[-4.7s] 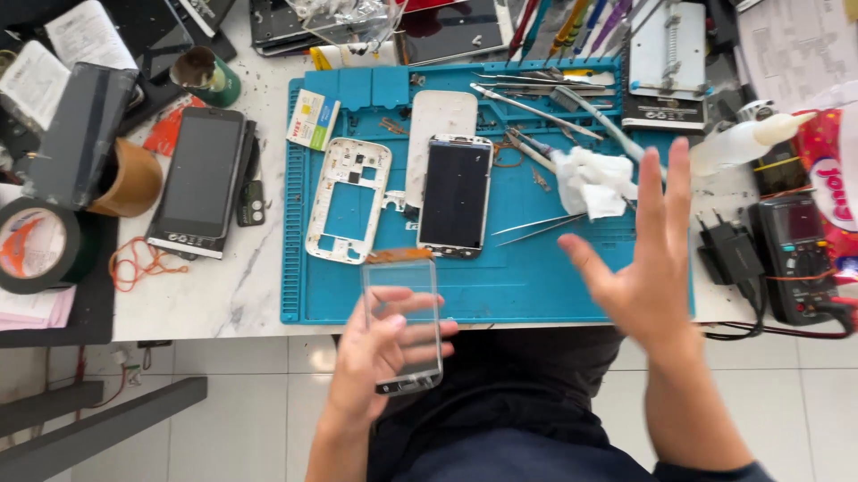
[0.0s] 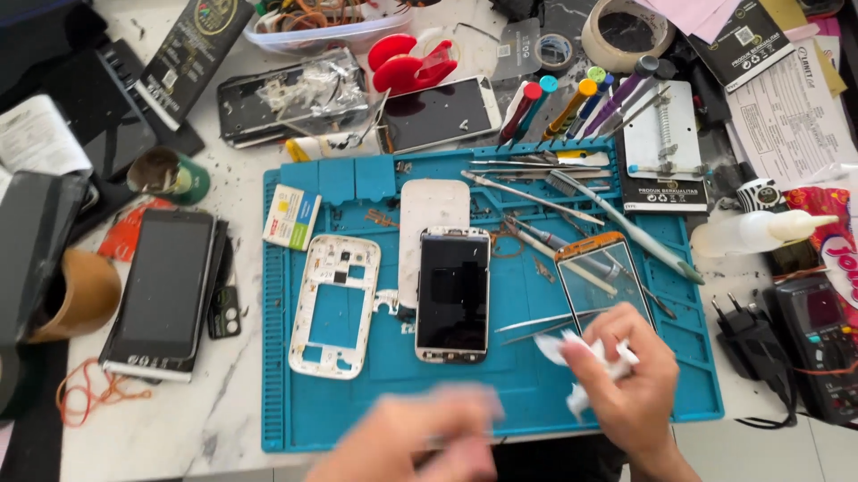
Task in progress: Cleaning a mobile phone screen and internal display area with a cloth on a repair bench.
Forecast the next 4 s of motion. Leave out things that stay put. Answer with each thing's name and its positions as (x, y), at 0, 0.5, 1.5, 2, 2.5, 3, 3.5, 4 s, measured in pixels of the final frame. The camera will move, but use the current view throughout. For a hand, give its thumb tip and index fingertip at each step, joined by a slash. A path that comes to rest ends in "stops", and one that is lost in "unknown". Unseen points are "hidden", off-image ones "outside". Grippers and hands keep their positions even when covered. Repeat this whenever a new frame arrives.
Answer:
phone body with black display: (453, 295) (453, 295) (456, 303) (456, 307) (455, 328) (459, 325) (473, 301) (486, 335)
crumpled white tissue: (585, 364) (533, 399) (547, 378) (540, 372) (540, 384) (618, 365) (510, 396) (543, 271)
left hand: (467, 411)/(472, 387) (462, 352)/(403, 278) (427, 333)/(390, 260) (405, 301)/(396, 249) (415, 301)/(440, 282) (400, 293)/(472, 269) (414, 285)/(499, 261) (436, 317)/(489, 283)
right hand: (578, 348)/(597, 367) (509, 363)/(503, 339) (522, 348)/(509, 309) (521, 338)/(506, 287) (524, 349)/(498, 307) (608, 331)/(626, 315) (532, 412)/(526, 387) (562, 272)/(558, 268)

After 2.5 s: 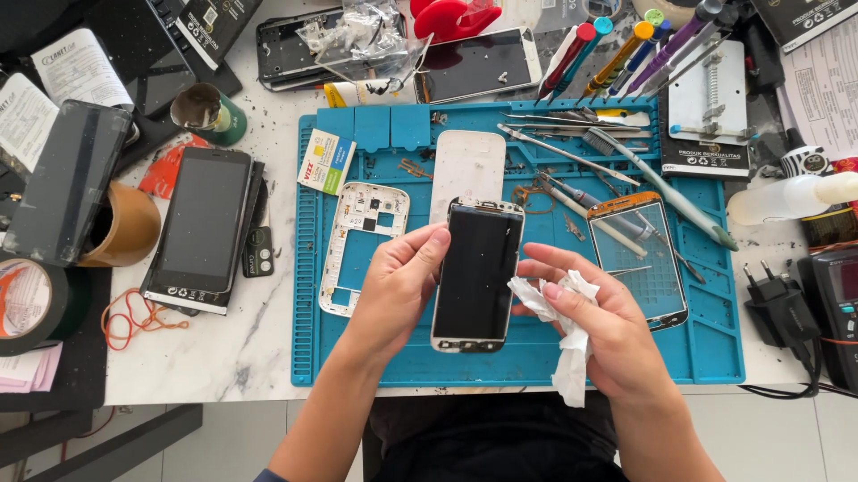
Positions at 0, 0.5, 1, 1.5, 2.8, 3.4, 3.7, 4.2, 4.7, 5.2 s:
phone body with black display: (477, 276) (483, 272) (498, 250) (511, 280) (523, 316) (507, 295) (503, 297) (490, 283) (484, 288) (470, 272)
crumpled white tissue: (563, 321) (645, 302) (538, 321) (578, 204) (545, 221) (525, 294) (575, 253) (526, 309) (539, 258) (543, 288)
left hand: (447, 235)/(470, 221) (434, 224)/(505, 206) (449, 216)/(532, 200) (471, 242)/(522, 217) (480, 275)/(518, 229) (459, 262)/(506, 222) (460, 261)/(488, 212) (448, 247)/(487, 209) (437, 248)/(491, 212) (422, 240)/(475, 203)
right hand: (550, 286)/(525, 250) (637, 269)/(656, 255) (558, 337)/(555, 312) (598, 206)/(594, 200) (564, 241)/(556, 223) (546, 324)/(521, 303) (599, 259)/(585, 250) (572, 327)/(534, 314) (583, 283)/(536, 276) (581, 282)/(542, 279)

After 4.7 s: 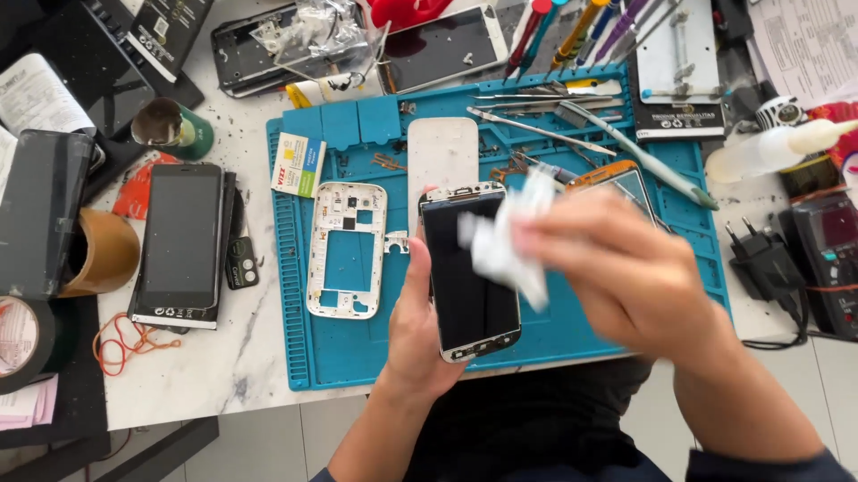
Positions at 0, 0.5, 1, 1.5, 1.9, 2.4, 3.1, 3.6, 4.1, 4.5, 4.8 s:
phone body with black display: (471, 272) (453, 261) (469, 266) (469, 277) (474, 282) (485, 290) (475, 289) (478, 297) (469, 302) stops
crumpled white tissue: (511, 238) (519, 263) (488, 328) (499, 219) (479, 255) (478, 238) (524, 426) (507, 443) (497, 435) (452, 360) (523, 259)
left hand: (411, 238)/(464, 195) (395, 232)/(448, 188) (416, 233)/(485, 209) (414, 238)/(486, 215) (419, 243)/(489, 218) (438, 249)/(497, 230) (416, 255)/(487, 224) (426, 267)/(486, 235) (414, 274)/(472, 239) (413, 280)/(487, 262) (412, 273)/(485, 257)
right hand: (557, 259)/(511, 257) (555, 258)/(515, 259) (532, 316)/(483, 314) (539, 253)/(497, 245) (533, 278)/(489, 274) (524, 282)/(484, 265) (564, 392)/(531, 417) (543, 421)/(512, 431) (518, 414)/(493, 431) (470, 367)/(447, 362) (539, 278)/(516, 276)

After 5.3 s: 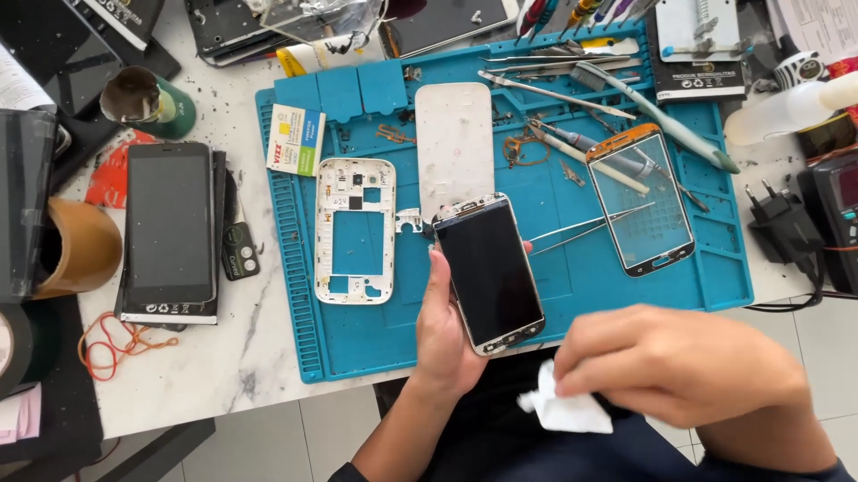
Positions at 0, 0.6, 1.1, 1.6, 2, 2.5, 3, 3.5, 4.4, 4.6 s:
phone body with black display: (488, 276) (489, 279) (489, 275) (490, 271) (491, 277) (486, 284) (493, 280) (499, 286) (504, 291) (505, 290)
crumpled white tissue: (566, 403) (553, 377) (515, 371) (508, 319) (573, 435) (572, 248) stops
left hand: (432, 253)/(499, 225) (435, 254)/(501, 230) (437, 257)/(497, 257) (443, 255)/(485, 227) (442, 255)/(494, 225) (433, 271)/(455, 231) (447, 270)/(466, 224) (459, 272)/(465, 221) (463, 275)/(474, 227) (465, 277)/(475, 227)
right hand: (586, 366)/(556, 380) (587, 338)/(555, 360) (550, 335)/(517, 337) (561, 306)/(532, 310) (601, 391)/(571, 405) (634, 340)/(627, 316) (560, 412)/(568, 392) (507, 308)/(496, 312) (496, 377)/(497, 335) (510, 375)/(492, 344)

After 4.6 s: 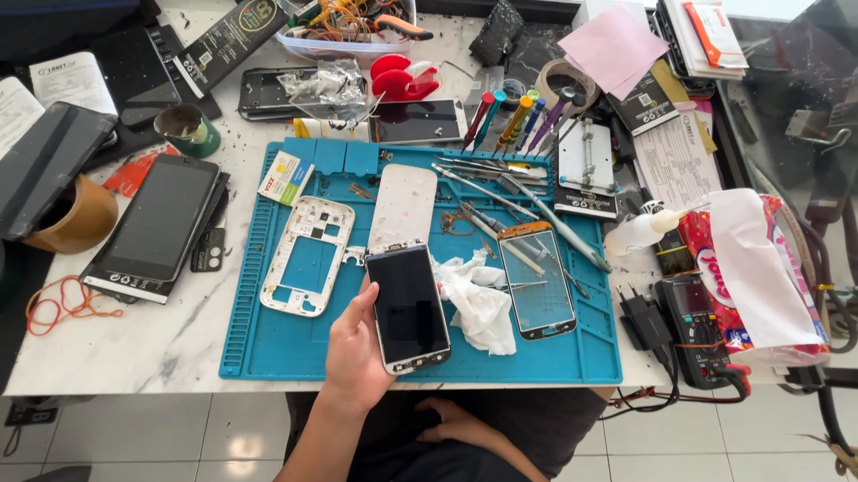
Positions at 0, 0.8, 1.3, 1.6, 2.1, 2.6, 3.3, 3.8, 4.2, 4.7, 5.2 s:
clear touchscreen glass panel with orange flex strip: (538, 280) (538, 280) (538, 280) (538, 280) (538, 280) (538, 280) (538, 280) (538, 280) (541, 281) (572, 284) (441, 314)
phone body with black display: (408, 308) (415, 304) (410, 309) (409, 311) (405, 313) (403, 313) (392, 315) (390, 310) (394, 310) (395, 305) (389, 303)
left hand: (376, 285)/(396, 257) (385, 281)/(397, 256) (381, 287)/(387, 264) (380, 289)/(385, 266) (375, 290)/(382, 268) (373, 291)/(388, 264) (364, 295)/(385, 263) (358, 292)/(377, 260) (363, 295)/(379, 262) (355, 286)/(386, 259) (351, 284)/(396, 263)
right hand: (420, 438)/(412, 408) (417, 441)/(413, 420) (414, 431)/(405, 399) (405, 427)/(403, 381) (412, 433)/(420, 417) (410, 428)/(404, 398) (410, 407)/(412, 377) (472, 415)/(499, 431) (527, 310)/(577, 279) (573, 311)/(583, 274) (425, 375)/(441, 310)

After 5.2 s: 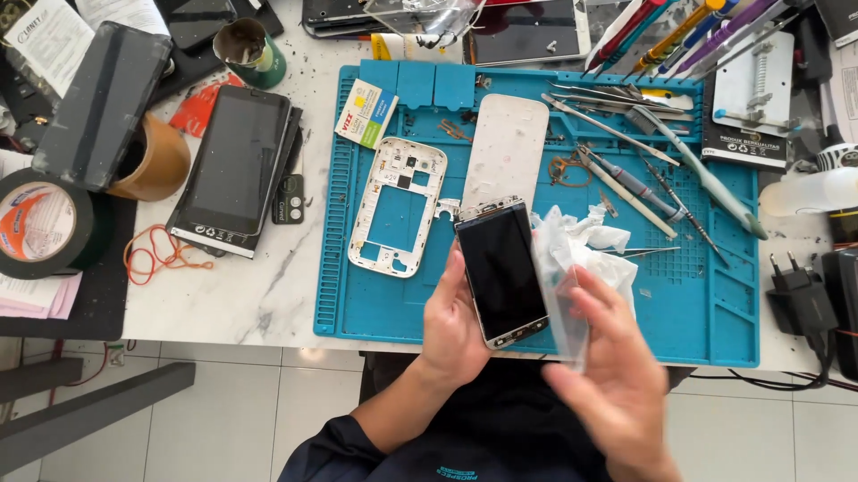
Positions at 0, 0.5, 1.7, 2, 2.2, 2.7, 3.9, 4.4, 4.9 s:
clear touchscreen glass panel with orange flex strip: (562, 288) (506, 273) (502, 274) (502, 275) (502, 275) (504, 277) hidden hidden hidden
phone body with black display: (501, 273) (506, 276) (501, 276) (502, 278) (501, 277) (503, 279) (586, 254) (580, 251) (568, 267)
left hand: (459, 251)/(508, 224) (462, 256)/(492, 226) (455, 256)/(490, 231) (461, 260)/(499, 234) (466, 264)/(505, 232) (464, 271)/(501, 232) (509, 287)/(487, 240) (497, 279)/(515, 291) (530, 284)/(525, 252)
right hand: (552, 364)/(575, 292) (477, 324)/(514, 275) (476, 319)/(504, 268) (475, 321)/(504, 271) (476, 322)/(505, 274) (479, 325)/(510, 277) (620, 290)/(593, 253) (618, 287)/(589, 249) (613, 298)/(574, 267)

